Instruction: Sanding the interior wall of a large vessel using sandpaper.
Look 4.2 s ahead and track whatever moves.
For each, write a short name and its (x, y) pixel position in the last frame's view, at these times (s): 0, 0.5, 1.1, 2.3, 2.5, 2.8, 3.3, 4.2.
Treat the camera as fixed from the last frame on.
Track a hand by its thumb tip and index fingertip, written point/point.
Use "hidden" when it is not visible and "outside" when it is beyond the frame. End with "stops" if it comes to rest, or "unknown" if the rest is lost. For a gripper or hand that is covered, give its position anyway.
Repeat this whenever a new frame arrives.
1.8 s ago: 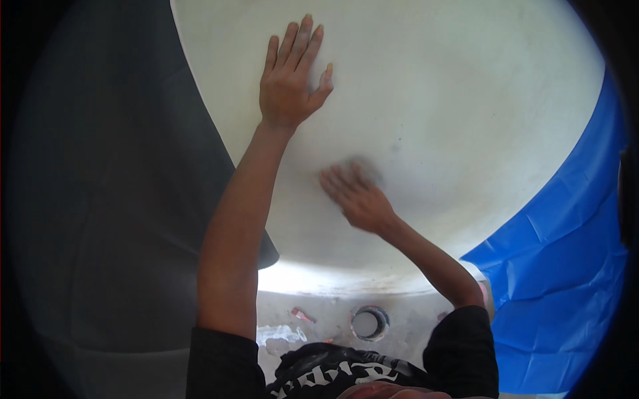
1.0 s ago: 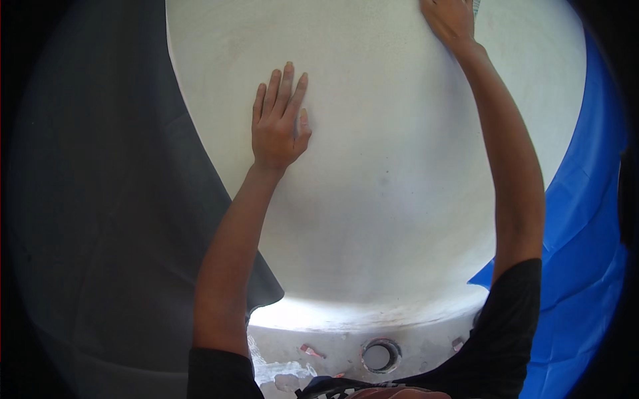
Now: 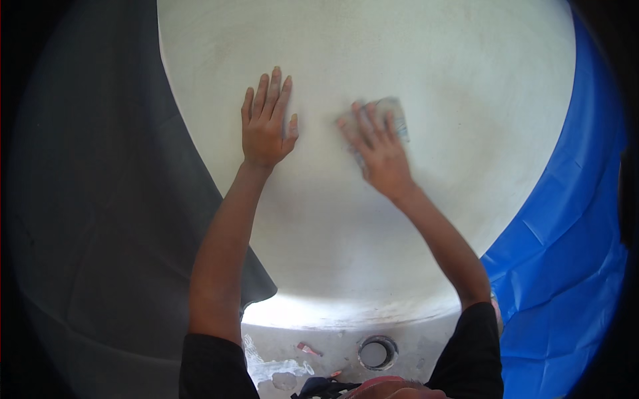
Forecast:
folded sandpaper sheet: (373, 130) (450, 18) (373, 162) (331, 240) (382, 245) (384, 61) (335, 188) (370, 288)
left hand: (286, 114)/(288, 80) (292, 113)/(295, 80) (286, 108)/(296, 79) (294, 110)/(293, 79) (290, 103)/(285, 73) (273, 96)/(264, 71) (284, 101)/(265, 71) (289, 136)/(287, 105)
right hand: (367, 141)/(344, 111) outside (369, 181)/(345, 159) (331, 254)/(316, 237) (366, 256)/(373, 230) (358, 72)/(356, 34) (327, 203)/(314, 174) (371, 289)/(374, 273)

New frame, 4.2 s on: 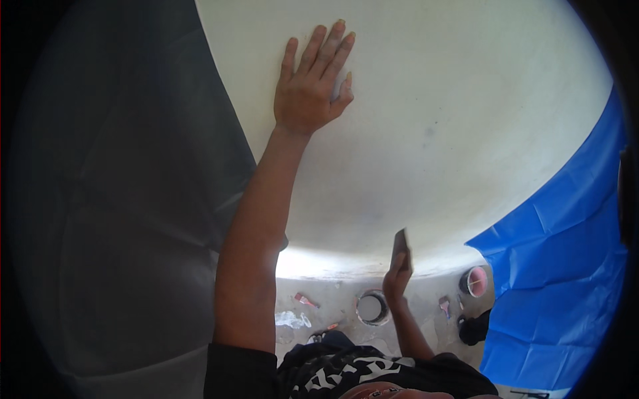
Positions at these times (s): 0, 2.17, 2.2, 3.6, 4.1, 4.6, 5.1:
folded sandpaper sheet: (401, 250) (432, 167) (456, 154) (440, 133) (534, 101) (481, 40) (388, 216)
left hand: (347, 75)/(356, 38) (333, 74)/(348, 40) (333, 74)/(348, 41) (390, 18)/outside (372, 33)/outside (366, 35)/(382, 1) (379, 54)/(394, 19)
right hand: (403, 252)/(406, 234) (409, 187)/(412, 156) (436, 166)/(443, 134) (422, 145)/(432, 116) (511, 104)/(528, 80) (456, 50)/(471, 20) (388, 233)/(380, 215)

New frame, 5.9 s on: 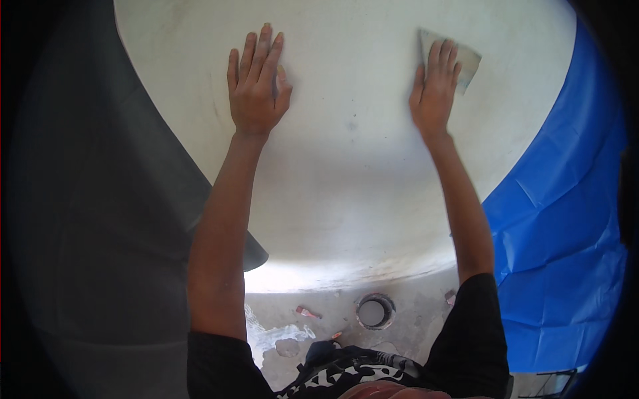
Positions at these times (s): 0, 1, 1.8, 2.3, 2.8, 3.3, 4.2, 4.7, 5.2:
folded sandpaper sheet: (447, 60) (464, 64) (343, 242) (303, 227) (224, 76) (258, 100) (232, 102) (285, 132) (187, 133)
left hand: (271, 71)/(279, 39) (277, 72)/(280, 41) (274, 74)/(276, 38) (284, 235)/(279, 204) (233, 99)/(238, 62) (282, 117)/(280, 82) (245, 122)/(234, 89) (296, 157)/(298, 122) (193, 157)/(186, 123)
right hand: (417, 71)/(433, 45) (436, 71)/(452, 47) (338, 257)/(335, 235) (323, 202)/(309, 194) outside outside outside outside outside

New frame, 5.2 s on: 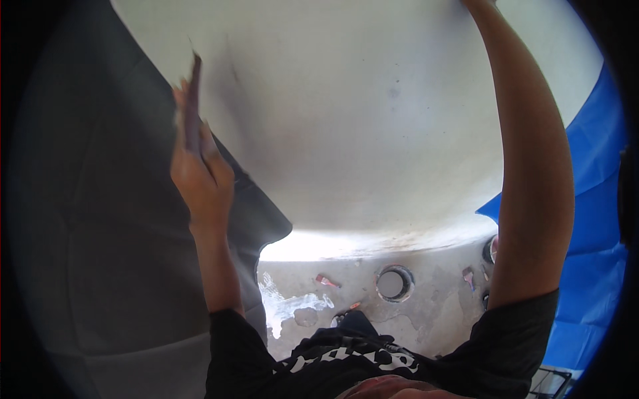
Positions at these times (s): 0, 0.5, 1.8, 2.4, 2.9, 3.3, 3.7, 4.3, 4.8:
folded sandpaper sheet: (193, 102) outside (188, 64) (317, 90) (317, 186) (242, 61) (251, 63) (333, 158) (265, 26)
left hand: (201, 129)/(190, 90) outside (201, 102)/(207, 81) (317, 117)/(335, 80) (312, 208)/(324, 181) (259, 85)/(255, 47) (277, 71)/(267, 40) (331, 173)/(342, 145) (274, 57)/(287, 8)

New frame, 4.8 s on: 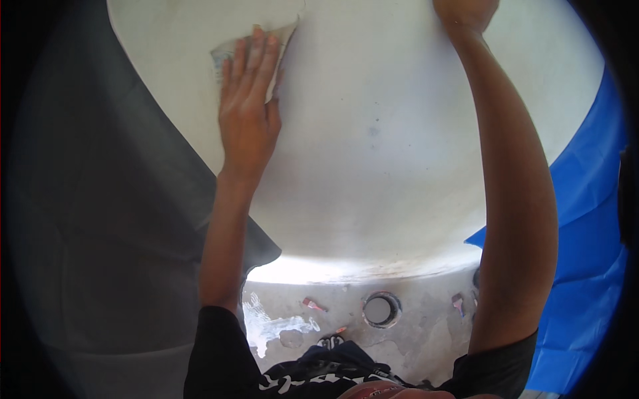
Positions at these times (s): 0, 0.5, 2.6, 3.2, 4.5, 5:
folded sandpaper sheet: (257, 60) (295, 201) (334, 257) (264, 103) (341, 272) (264, 115)
left hand: (265, 90)/(277, 42) (301, 206)/(292, 179) (329, 270)/(335, 254) (272, 129)/(275, 90) (337, 275)/(357, 264) (263, 156)/(275, 109)

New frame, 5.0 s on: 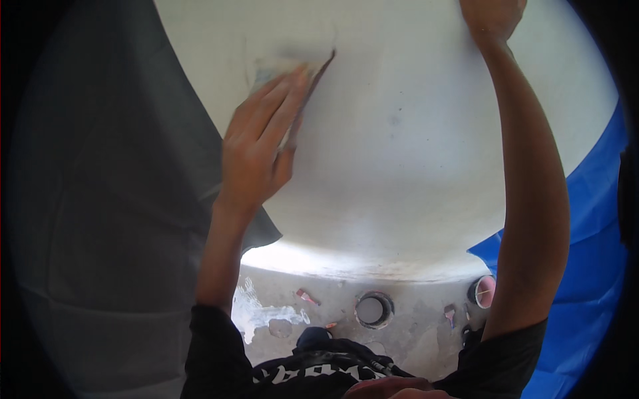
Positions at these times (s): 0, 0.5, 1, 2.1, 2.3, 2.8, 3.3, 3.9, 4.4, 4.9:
folded sandpaper sheet: (293, 90) (344, 186) (291, 43) (243, 24) (285, 50) (315, 185) (295, 63) (313, 177) (309, 115) (265, 176)
left hand: (285, 130)/(305, 84) (335, 201)/(362, 189) (296, 85)/(321, 38) (260, 57)/(269, 8) (289, 79)/(300, 36) (315, 198)/(320, 171) (295, 97)/(309, 51) (300, 216)/(307, 204) (310, 139)/(324, 104) (273, 188)/(271, 157)

